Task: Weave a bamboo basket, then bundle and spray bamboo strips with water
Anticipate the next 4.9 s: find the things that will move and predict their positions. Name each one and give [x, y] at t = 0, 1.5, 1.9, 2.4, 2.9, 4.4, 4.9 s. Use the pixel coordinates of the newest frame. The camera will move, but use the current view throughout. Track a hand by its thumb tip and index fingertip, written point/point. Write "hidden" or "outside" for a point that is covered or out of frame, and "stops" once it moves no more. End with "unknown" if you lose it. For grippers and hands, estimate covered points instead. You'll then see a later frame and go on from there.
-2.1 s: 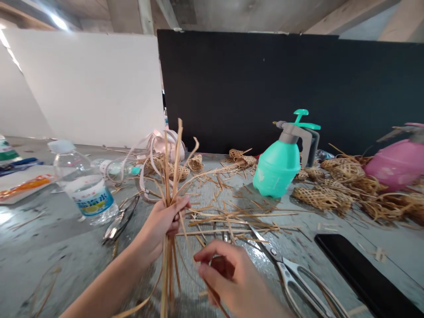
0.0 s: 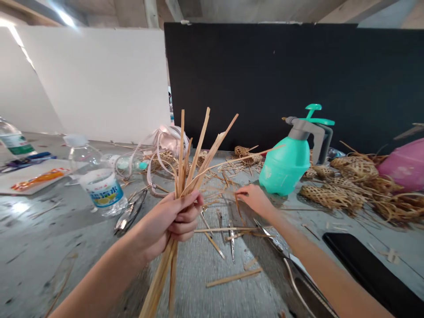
bundle of bamboo strips: [179, 212] [187, 215] [180, 214] [180, 207] [170, 210] [155, 201] [142, 196]
short flat bamboo piece: [233, 277] [233, 277] [233, 277] [233, 277] [233, 277] [232, 281] [229, 261]
left hand: [199, 192]/[199, 206] [213, 209]/[201, 219] [200, 201]/[203, 201] [192, 182]/[198, 200] [189, 184]/[194, 202] [173, 171]/[178, 191] [162, 169]/[163, 195]

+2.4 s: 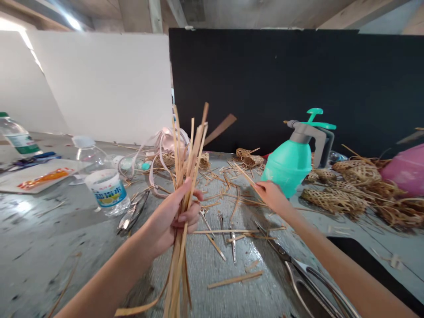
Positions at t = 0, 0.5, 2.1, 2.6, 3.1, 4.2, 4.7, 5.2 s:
bundle of bamboo strips: [184, 208] [174, 210] [160, 202] [148, 197] [149, 202] [208, 255] [208, 242] [218, 234]
short flat bamboo piece: [235, 279] [235, 279] [235, 283] [230, 263] hidden hidden hidden hidden
left hand: [195, 183]/[201, 201] [192, 185]/[198, 203] [178, 173]/[182, 192] [168, 170]/[169, 195] [172, 173]/[169, 197] [222, 263]/[226, 261] [216, 247]/[233, 230] [229, 246]/[241, 215]
right hand: [250, 190]/[251, 187] [233, 194]/[234, 189] [240, 288]/[241, 289] [245, 272]/[242, 266] [222, 209]/[223, 200] [326, 291]/[315, 270] unknown

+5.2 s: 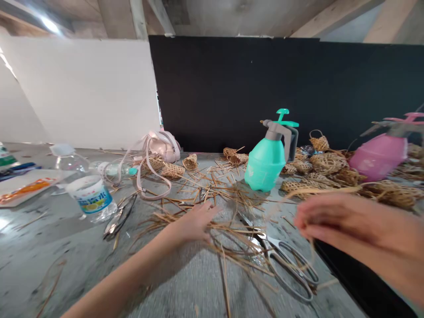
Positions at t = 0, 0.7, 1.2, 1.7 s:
bundle of bamboo strips: [202, 230] [200, 238] stops
long curved bamboo strip: [308, 193] [202, 241] [199, 228] [219, 242]
left hand: [212, 239]/[223, 210] [213, 280]/[215, 229] [148, 218]/[137, 237] [140, 233]/[144, 226]
right hand: [297, 225]/[290, 208] [226, 195]/[226, 194] [249, 213]/[246, 211] [288, 232]/[290, 241]

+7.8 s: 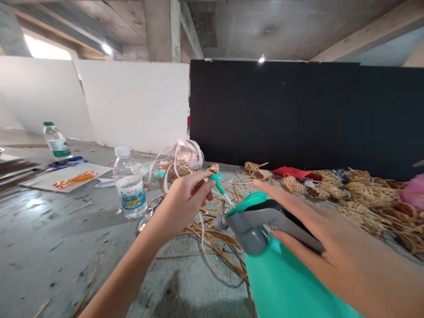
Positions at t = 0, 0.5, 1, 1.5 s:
left hand: [214, 182]/[216, 192] [217, 183]/[219, 190] [219, 186]/[223, 182] [219, 182]/[220, 177]
right hand: [274, 224]/[257, 182] [271, 221]/[267, 210] [267, 217]/[268, 208] [267, 221]/[256, 204]

